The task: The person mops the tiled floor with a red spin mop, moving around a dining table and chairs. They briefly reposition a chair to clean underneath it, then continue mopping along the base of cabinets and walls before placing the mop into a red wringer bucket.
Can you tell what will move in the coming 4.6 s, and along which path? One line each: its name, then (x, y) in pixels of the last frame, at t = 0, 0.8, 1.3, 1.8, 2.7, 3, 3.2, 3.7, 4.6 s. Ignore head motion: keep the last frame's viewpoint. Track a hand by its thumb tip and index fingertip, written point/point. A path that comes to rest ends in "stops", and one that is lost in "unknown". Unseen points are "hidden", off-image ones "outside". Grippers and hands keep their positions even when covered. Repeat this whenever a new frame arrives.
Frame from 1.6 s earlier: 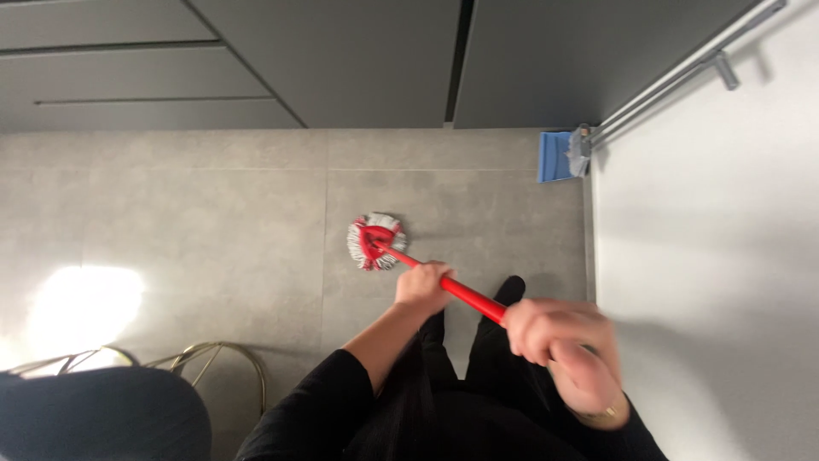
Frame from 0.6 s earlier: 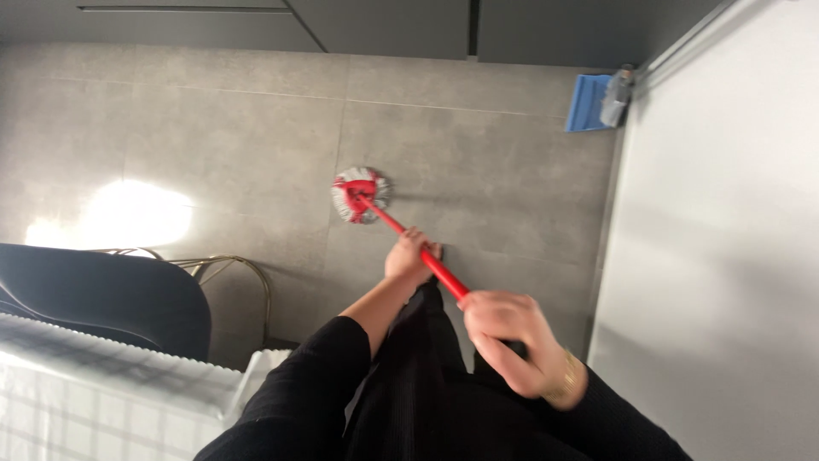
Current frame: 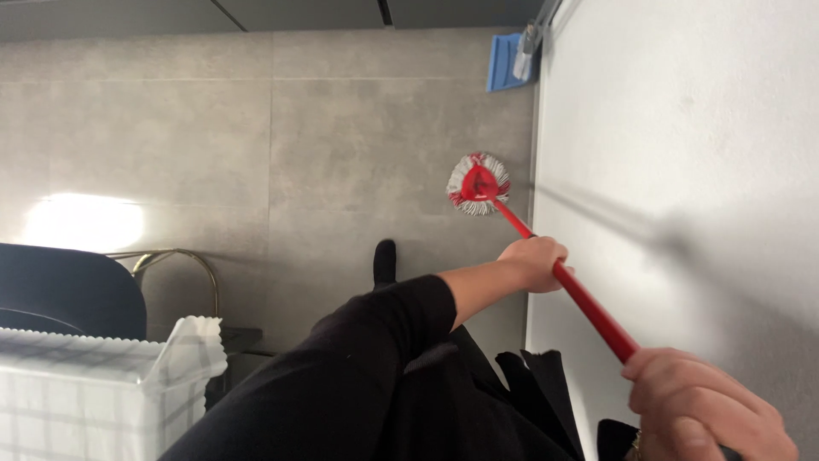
red spin mop: (563, 275) (418, 334) (216, 307) (219, 311) outside outside outside outside outside
left hand: (571, 269)/(553, 277) (459, 311)/(450, 319) (274, 276)/(274, 284) (260, 289)/(253, 289) (553, 452)/(548, 454) outside outside outside (317, 437)/(308, 434)
right hand: (677, 400)/(656, 448) outside (135, 413)/(163, 420) (190, 379)/(218, 390) outside outside outside outside outside

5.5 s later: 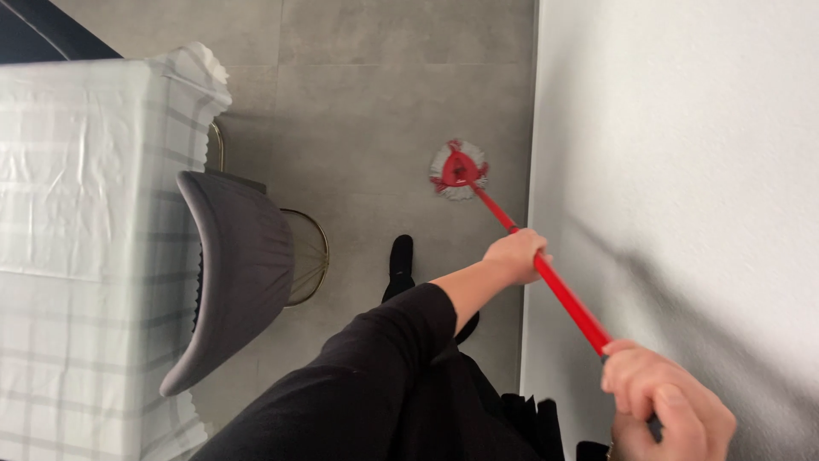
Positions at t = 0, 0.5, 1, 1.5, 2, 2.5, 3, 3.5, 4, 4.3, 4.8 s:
red spin mop: (543, 266) (559, 340) (377, 326) (290, 284) (340, 359) outside outside outside outside outside outside
left hand: (547, 258)/(537, 265) (576, 331)/(553, 333) (417, 298)/(407, 308) (323, 264)/(320, 267) (372, 321)/(361, 329) (463, 402)/(452, 410) outside outside outside outside outside
right hand: (638, 394)/(653, 434) outside outside (279, 382)/(301, 391) outside outside outside outside outside outside outside

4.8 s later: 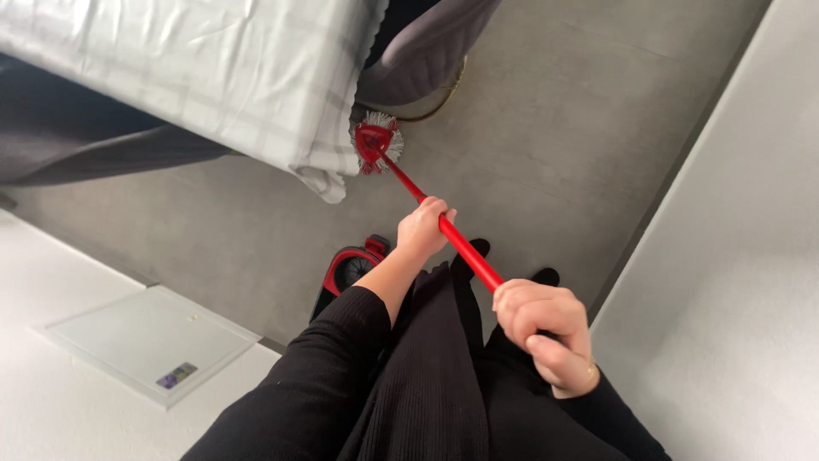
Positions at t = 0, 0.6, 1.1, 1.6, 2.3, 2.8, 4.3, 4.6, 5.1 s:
red spin mop: (447, 227) (641, 322) outside (697, 332) (353, 235) (368, 210) (549, 348) (536, 390) outside
left hand: (453, 212)/(442, 225) (612, 285)/(593, 294) (808, 385)/(774, 394) (688, 319)/(682, 324) (388, 207)/(381, 216) (399, 202)/(396, 197) (529, 284)/(551, 289) (535, 326)/(536, 323) (498, 407)/(514, 407)
right hand: (528, 346)/(539, 352) outside outside outside (368, 319)/(392, 319) (396, 257)/(426, 257) (557, 440)/(569, 377) outside/(566, 442) outside

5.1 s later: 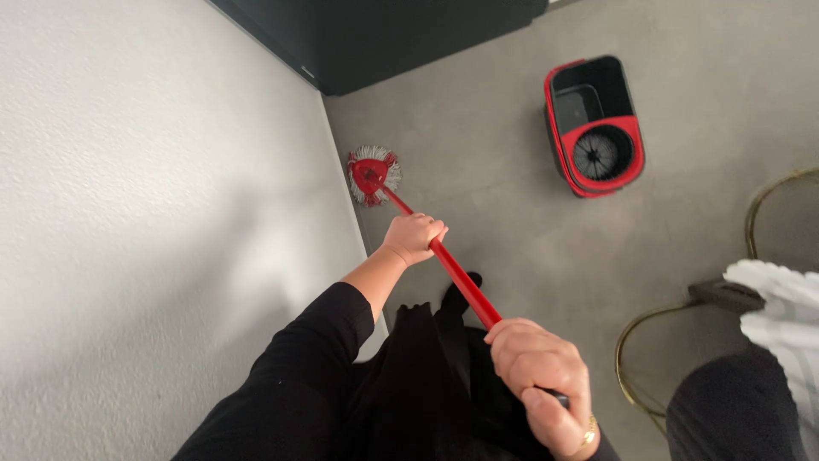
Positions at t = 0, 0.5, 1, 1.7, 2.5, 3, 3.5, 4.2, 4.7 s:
red spin mop: (438, 247) (399, 187) (458, 302) outside (456, 254) (481, 245) outside (759, 450) (619, 212)
left hand: (439, 229)/(427, 241) (410, 184)/(399, 191) (466, 276)/(450, 276) (605, 452)/outside (469, 232)/(456, 238) (492, 231)/(475, 233) (713, 454)/(680, 458) (707, 388)/(679, 390) (593, 210)/(575, 214)
right hand: (519, 391)/(524, 401) (436, 283)/(444, 294) (518, 441)/(524, 460) outside (483, 398)/(479, 405) (527, 375)/(519, 385) outside outside outside/(765, 375)

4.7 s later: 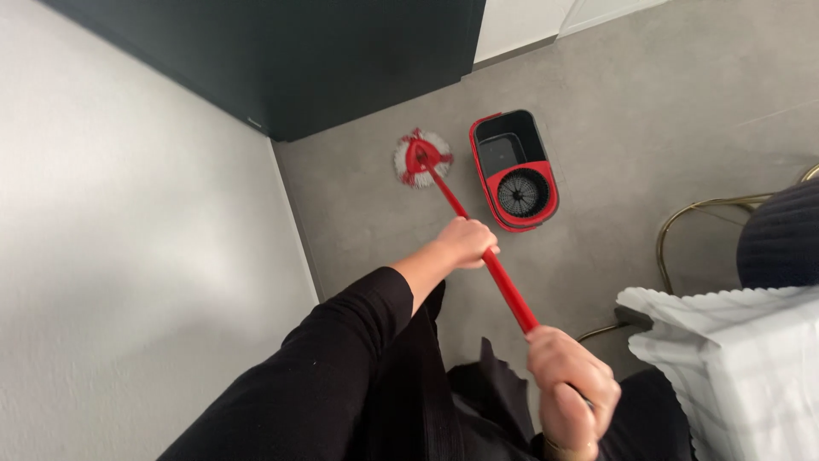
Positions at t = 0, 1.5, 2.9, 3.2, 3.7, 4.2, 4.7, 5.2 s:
red spin mop: (490, 259) (504, 49) (510, 7) (509, 5) outside outside outside (653, 14)
left hand: (495, 252)/(481, 255) (488, 101)/(466, 110) (490, 75)/(469, 86) (490, 74)/(469, 85) (489, 67)/(464, 73) (487, 57)/(461, 53) (507, 61)/(487, 73) (601, 84)/(594, 87)
right hand: (561, 392)/(544, 397) outside/(584, 16) outside outside outside outside outside outside

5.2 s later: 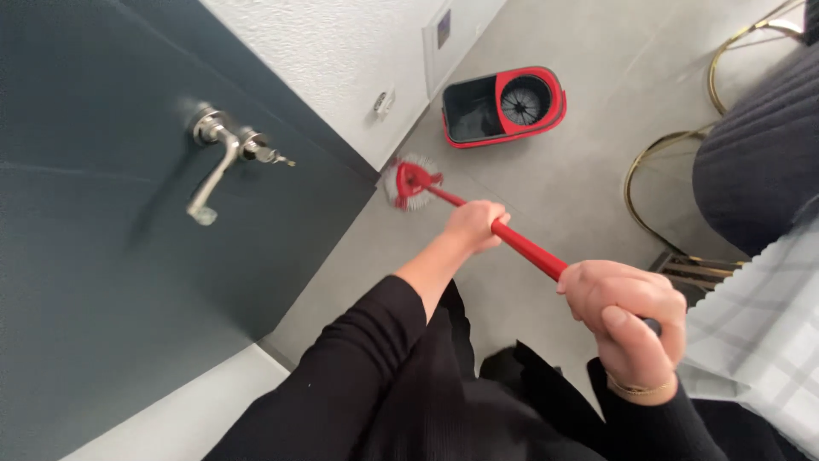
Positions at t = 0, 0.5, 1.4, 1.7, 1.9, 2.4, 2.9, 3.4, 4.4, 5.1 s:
red spin mop: (502, 230) (524, 242) outside outside outside (509, 364) (493, 425) outside outside outside
left hand: (495, 225)/(491, 230) (516, 227)/(502, 234) outside outside (640, 454)/(634, 456) (497, 319)/(484, 323) (480, 365)/(463, 371) outside outside (437, 454)/(419, 451)
right hand: (607, 313)/(612, 338) (614, 351)/(609, 367) outside outside outside outside outside outside outside outside

